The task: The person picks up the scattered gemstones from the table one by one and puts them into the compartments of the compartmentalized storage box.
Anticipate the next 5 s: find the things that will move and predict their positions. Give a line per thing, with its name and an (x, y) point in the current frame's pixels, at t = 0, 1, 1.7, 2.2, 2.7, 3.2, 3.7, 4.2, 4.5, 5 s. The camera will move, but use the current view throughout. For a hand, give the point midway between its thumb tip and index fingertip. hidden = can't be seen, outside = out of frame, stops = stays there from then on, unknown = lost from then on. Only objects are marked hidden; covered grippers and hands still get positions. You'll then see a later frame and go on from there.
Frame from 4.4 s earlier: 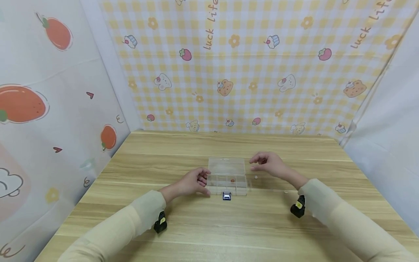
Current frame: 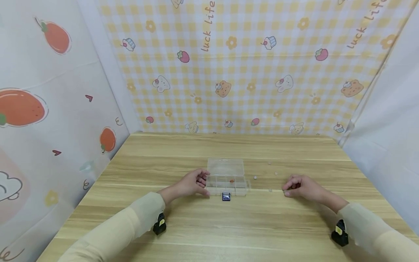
small clear gemstone: (284, 191) (273, 179) (260, 173) (249, 173) (242, 174) (239, 178) stops
right hand: (283, 193) (272, 180) (258, 176) (247, 176) (240, 177) (238, 179) (237, 180) (237, 180) (237, 180) (241, 175)

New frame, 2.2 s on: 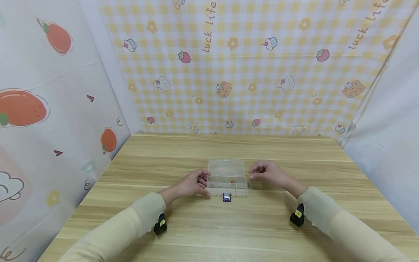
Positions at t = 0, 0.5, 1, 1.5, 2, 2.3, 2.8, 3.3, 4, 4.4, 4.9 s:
small clear gemstone: (249, 174) (243, 175) (240, 178) stops
right hand: (248, 177) (241, 178) (238, 180) (238, 180) (238, 181) (238, 180) (242, 176) (253, 168) (269, 165) (275, 167) (277, 172)

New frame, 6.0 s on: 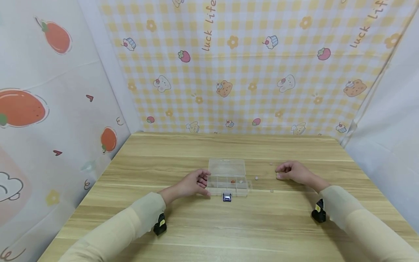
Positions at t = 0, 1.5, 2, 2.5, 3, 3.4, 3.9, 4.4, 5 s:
small pale gemstone: (277, 174) (277, 174) (277, 174) (273, 172) (265, 171) (258, 171) (247, 172) (233, 174) (222, 176)
right hand: (275, 175) (276, 176) (276, 175) (273, 173) (265, 173) (257, 173) (245, 174) (232, 175) (219, 177)

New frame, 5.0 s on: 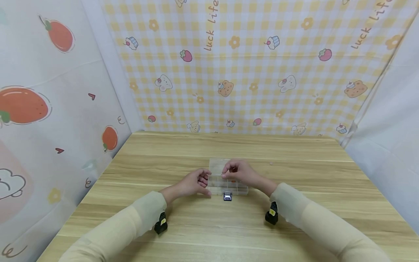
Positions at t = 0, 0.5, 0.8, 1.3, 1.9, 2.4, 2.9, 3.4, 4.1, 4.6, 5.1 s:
small pale gemstone: (223, 175) (215, 179) (213, 181) (212, 184) (212, 186) (215, 188) stops
right hand: (220, 177) (213, 180) (211, 182) (209, 185) (209, 188) (213, 181) (227, 171) (246, 163) (266, 161) (270, 162) (270, 164)

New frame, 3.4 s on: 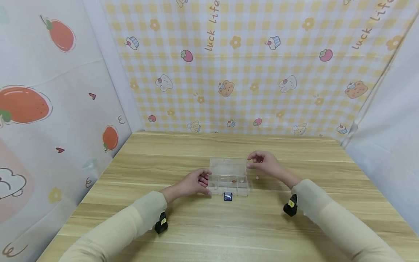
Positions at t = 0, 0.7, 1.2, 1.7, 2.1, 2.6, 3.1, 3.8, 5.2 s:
small pale pink gemstone: (271, 164) (271, 164) (271, 164) (271, 164) (271, 164) (271, 164) (272, 164) (270, 164) (254, 165)
right hand: (246, 164) (267, 161) (271, 162) (270, 164) (270, 164) (269, 164) (270, 164) (269, 165) (254, 165)

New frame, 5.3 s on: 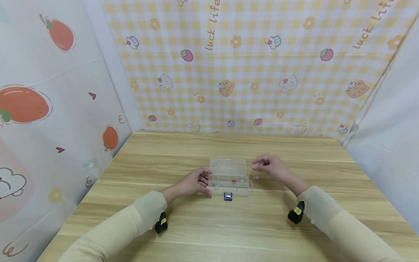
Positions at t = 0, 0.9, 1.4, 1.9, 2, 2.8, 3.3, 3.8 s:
small pale pink gemstone: (252, 165) (230, 177) (222, 181) (220, 183) (220, 183) (221, 186) stops
right hand: (251, 166) (228, 180) (221, 184) (218, 184) (217, 185) (219, 184) (232, 175) (251, 172)

